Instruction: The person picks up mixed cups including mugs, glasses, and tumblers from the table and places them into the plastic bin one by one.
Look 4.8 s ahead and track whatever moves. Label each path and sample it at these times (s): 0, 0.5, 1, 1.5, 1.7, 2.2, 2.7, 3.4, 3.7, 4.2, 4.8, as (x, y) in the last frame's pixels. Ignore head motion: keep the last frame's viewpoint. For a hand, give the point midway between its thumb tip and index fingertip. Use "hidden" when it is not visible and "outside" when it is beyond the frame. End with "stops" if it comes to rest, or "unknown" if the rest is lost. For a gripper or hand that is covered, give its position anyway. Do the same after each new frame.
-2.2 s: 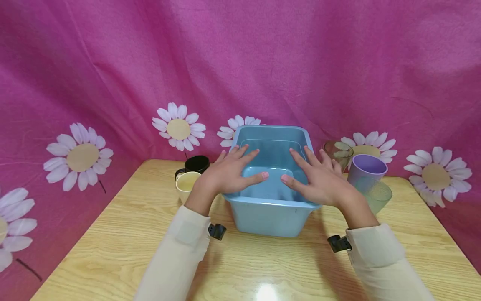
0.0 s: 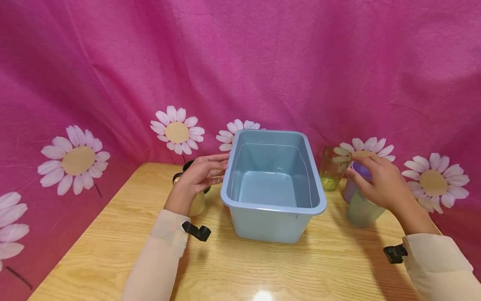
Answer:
translucent blue plastic cup: (367, 208) (367, 208) (367, 208) (364, 208) (363, 208) (361, 210) (364, 213) (368, 199) (370, 189) (373, 170) (359, 153)
right hand: (347, 166) (352, 180) (351, 191) (353, 195) (353, 195) (355, 199) (354, 201) (357, 185) (357, 176) (354, 158) (338, 140)

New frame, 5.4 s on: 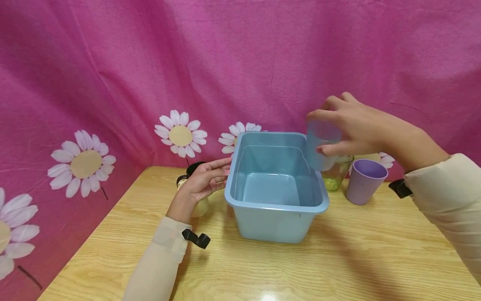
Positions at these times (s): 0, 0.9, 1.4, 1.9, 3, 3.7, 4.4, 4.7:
translucent blue plastic cup: (322, 143) (304, 156) (297, 166) (290, 175) (287, 189) (286, 193) stops
right hand: (313, 137) (294, 149) (288, 159) (283, 169) (280, 188) (282, 196) stops

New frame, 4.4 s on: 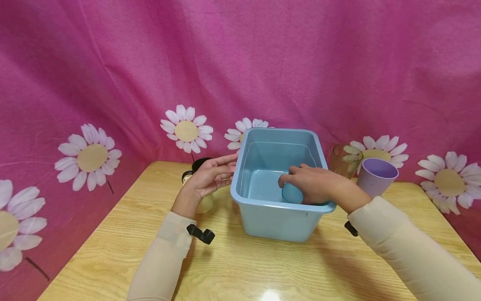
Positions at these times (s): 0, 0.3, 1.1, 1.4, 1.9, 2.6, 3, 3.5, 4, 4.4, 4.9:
right hand: (290, 196) (290, 194) (290, 177) (298, 172) (317, 166) (349, 168) (360, 168) (362, 166) stops

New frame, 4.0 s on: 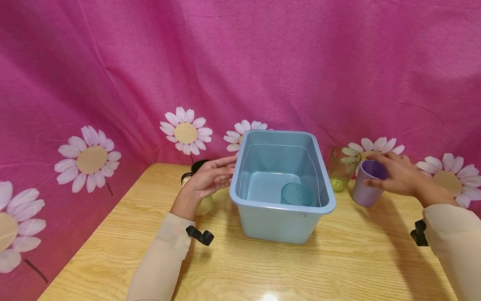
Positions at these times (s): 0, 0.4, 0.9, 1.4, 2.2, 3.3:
purple plastic cup: (370, 183) (368, 183) (369, 184) (377, 180) (388, 163) (389, 138)
right hand: (361, 169) (360, 170) (362, 169) (366, 168) (372, 149) (361, 124)

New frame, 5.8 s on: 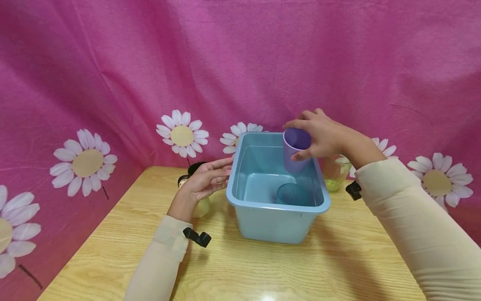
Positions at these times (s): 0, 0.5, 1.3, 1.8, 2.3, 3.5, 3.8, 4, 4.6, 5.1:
purple plastic cup: (297, 150) (294, 161) (291, 169) (288, 175) (288, 178) stops
right hand: (289, 145) (287, 157) (284, 168) (283, 174) (282, 179) (280, 176) (280, 172) (280, 168) (291, 158) (306, 152)

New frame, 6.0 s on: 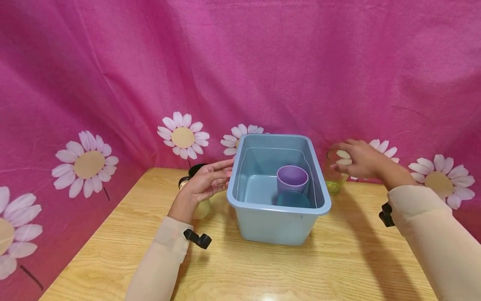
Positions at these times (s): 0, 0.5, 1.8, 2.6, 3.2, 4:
clear green glass tumbler: (337, 172) (337, 172) (336, 173) (336, 175) (340, 170) (348, 159)
right hand: (330, 160) (328, 160) (327, 160) (327, 161) (332, 156) (336, 146)

